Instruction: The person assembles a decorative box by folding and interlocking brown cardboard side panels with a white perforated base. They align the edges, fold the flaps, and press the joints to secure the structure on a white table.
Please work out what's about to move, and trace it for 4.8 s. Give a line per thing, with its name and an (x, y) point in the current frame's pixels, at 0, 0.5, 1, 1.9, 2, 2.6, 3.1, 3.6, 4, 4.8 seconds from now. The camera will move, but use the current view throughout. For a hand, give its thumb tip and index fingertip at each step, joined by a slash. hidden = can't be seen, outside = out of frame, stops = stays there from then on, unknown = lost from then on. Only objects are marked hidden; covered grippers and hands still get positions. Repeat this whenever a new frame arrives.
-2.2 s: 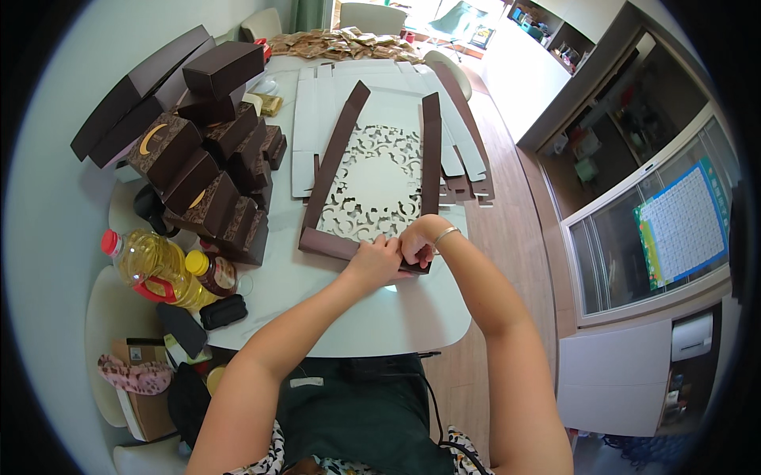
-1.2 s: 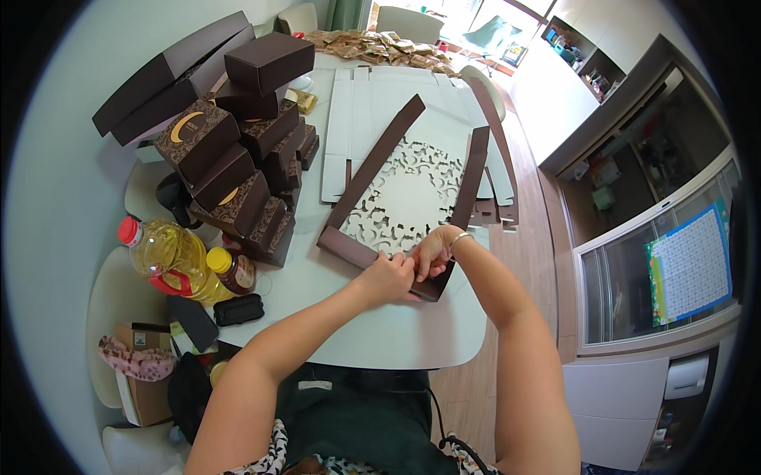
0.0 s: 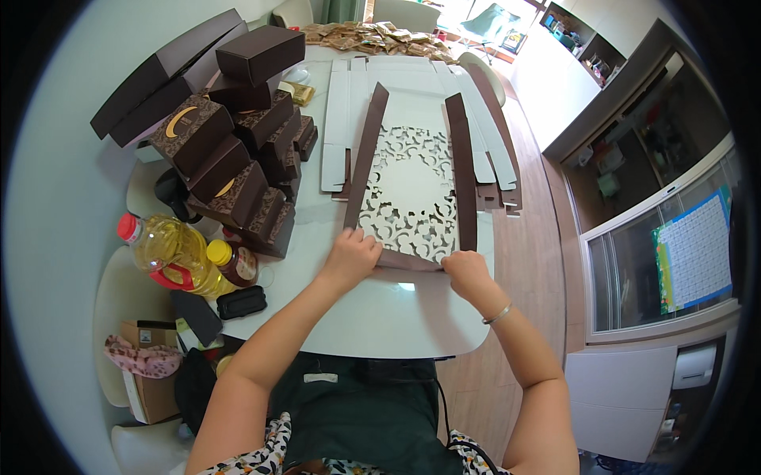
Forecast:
left hand: (374, 266)/(377, 250) (372, 268)/(365, 262) (356, 274)/(355, 261) (363, 274)/(366, 260) (363, 272)/(365, 262) (363, 270)/(369, 262) (375, 280)/(383, 272) (381, 280)/(372, 272) (374, 278)/(365, 270) (380, 277)/(384, 269)
right hand: (456, 273)/(452, 273) (395, 269)/(398, 266) (387, 276)/(390, 267) (352, 249)/(354, 250) (351, 250)/(351, 255) (366, 255)/(375, 262) (363, 255)/(366, 260) (360, 254)/(369, 259) (381, 272)/(381, 267) (400, 278)/(406, 277)

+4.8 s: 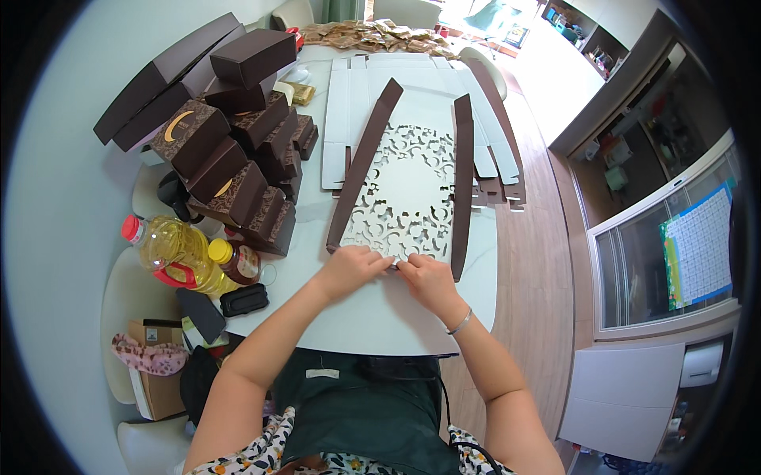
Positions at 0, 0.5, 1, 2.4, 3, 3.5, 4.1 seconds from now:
brown and white perforated cardboard box: (407, 186) (406, 188) (409, 189) (434, 169) (426, 173) (426, 172) (427, 185)
left hand: (381, 273)/(384, 265) (377, 272)/(383, 265) (375, 272)/(378, 270) (376, 219)/(386, 205) (372, 224)/(378, 215) (354, 189)/(324, 159) (346, 191)/(334, 194)
right hand: (401, 274)/(407, 272) (394, 273)/(399, 273) (414, 279)/(415, 280) (388, 206)/(388, 207) (434, 222)/(429, 217) (432, 221)/(429, 219) (471, 220)/(468, 215)

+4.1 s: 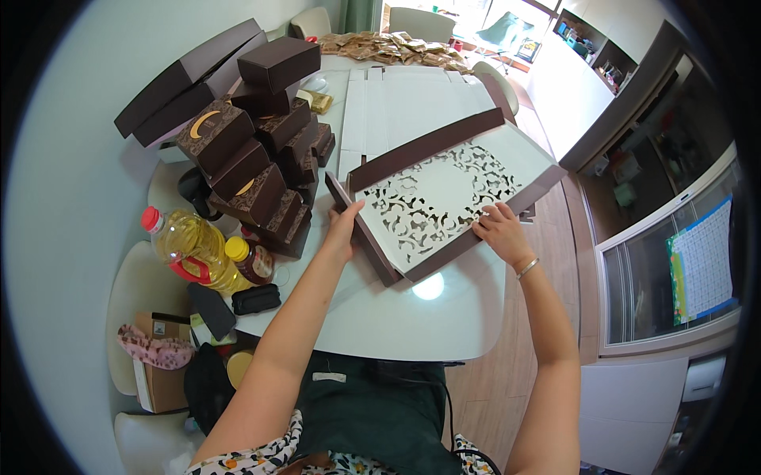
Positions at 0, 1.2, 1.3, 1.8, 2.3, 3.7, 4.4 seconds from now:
brown and white perforated cardboard box: (440, 196) (419, 192) (415, 194) (415, 197) (413, 191) (415, 179) (413, 179)
left hand: (361, 199)/(350, 201) (351, 309)/(361, 268) (348, 305)/(360, 255) (357, 288)/(356, 269) (362, 259)/(353, 227) (384, 252)/(392, 227) (414, 255)/(423, 233)
right hand: (482, 231)/(479, 226) (474, 253)/(477, 237) (460, 258)/(468, 244) (460, 306)/(475, 269) (468, 272)/(488, 237) (452, 260)/(458, 235) (454, 257)/(456, 236)

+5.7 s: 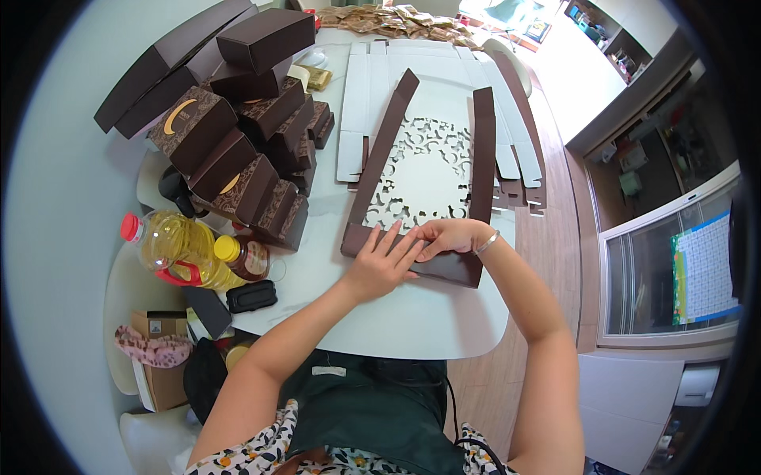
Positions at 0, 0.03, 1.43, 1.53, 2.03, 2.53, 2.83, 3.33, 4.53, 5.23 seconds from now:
brown and white perforated cardboard box: (426, 179) (426, 180) (431, 179) (430, 179) (428, 208) (427, 205) (428, 206) (428, 204) (430, 203) (436, 173)
left hand: (412, 275)/(419, 242) (412, 276)/(418, 242) (409, 271)/(408, 242) (409, 273)/(407, 243) (397, 313)/(399, 287) (396, 294)/(403, 279) (399, 294)/(405, 281) (396, 296)/(402, 275) (365, 244)/(358, 233) (379, 252)/(367, 225)
right hand: (419, 261)/(409, 257) (418, 260)/(408, 256) (413, 244)/(413, 257) (412, 242)/(415, 257) (408, 287)/(409, 300) (413, 295)/(413, 295) (414, 316)/(417, 290) (426, 308)/(426, 294) (394, 299)/(396, 273) (396, 313)/(399, 310)

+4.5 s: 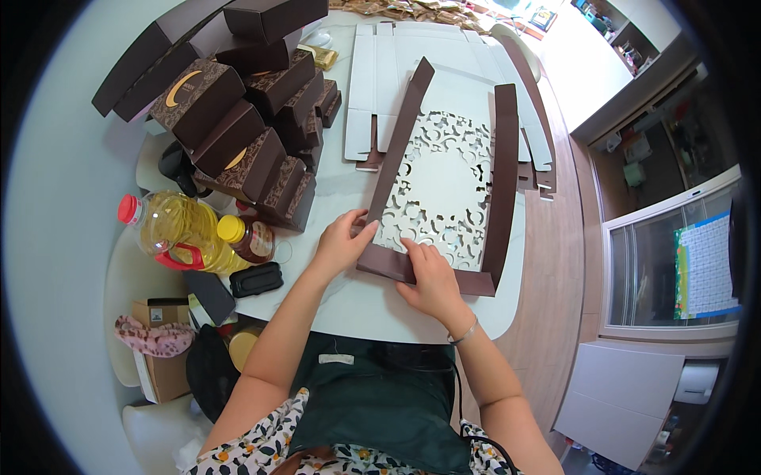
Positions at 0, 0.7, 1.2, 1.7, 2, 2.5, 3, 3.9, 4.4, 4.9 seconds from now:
brown and white perforated cardboard box: (441, 183) (449, 152) (461, 160) (484, 168) (464, 154) (475, 125) (491, 132) (492, 134) (480, 121) (456, 104)
left hand: (374, 225)/(366, 214) (389, 232)/(376, 204) (374, 245)/(367, 213) (387, 281)/(372, 220) (392, 268)/(375, 217) (401, 224)/(390, 173) (405, 222)/(398, 170) (403, 226)/(395, 172) (396, 218)/(393, 167) (385, 195)/(375, 162)
right hand: (404, 282)/(406, 255) (406, 296)/(410, 293) (408, 283)/(409, 274) (408, 264)/(409, 261) (425, 265)/(427, 254) (471, 249)/(474, 223) (473, 233)/(475, 225) (462, 231)/(459, 223) (443, 229)/(440, 224) (435, 231)/(437, 226)

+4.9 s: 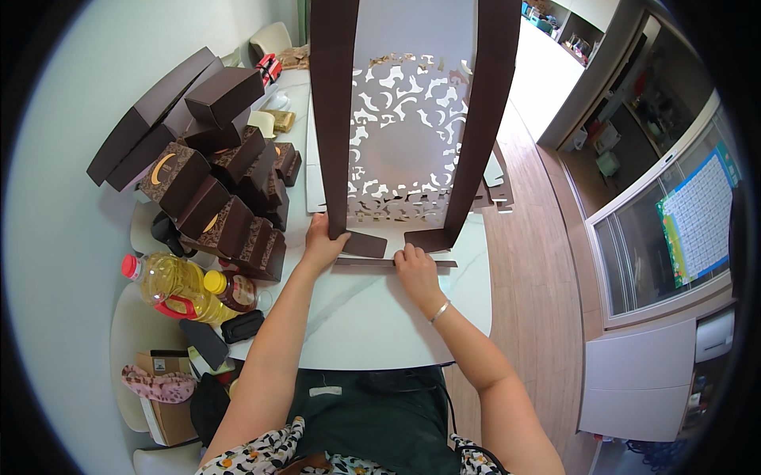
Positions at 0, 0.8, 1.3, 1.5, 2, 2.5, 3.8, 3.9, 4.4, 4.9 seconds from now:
brown and white perforated cardboard box: (404, 145) (408, 147) (411, 148) (413, 149) (411, 148) (412, 148) (412, 148) (411, 147) (413, 149) (423, 151)
left hand: (355, 239)/(342, 211) (363, 256)/(344, 216) stops
right hand: (404, 264)/(405, 260) (408, 268)/(406, 264) (409, 268)/(407, 265) (408, 268)/(406, 266) (405, 270)/(403, 267) (402, 269)/(388, 254) (411, 271)/(410, 262) (413, 268)/(413, 260) (408, 267)/(408, 255) (406, 271)/(403, 261)

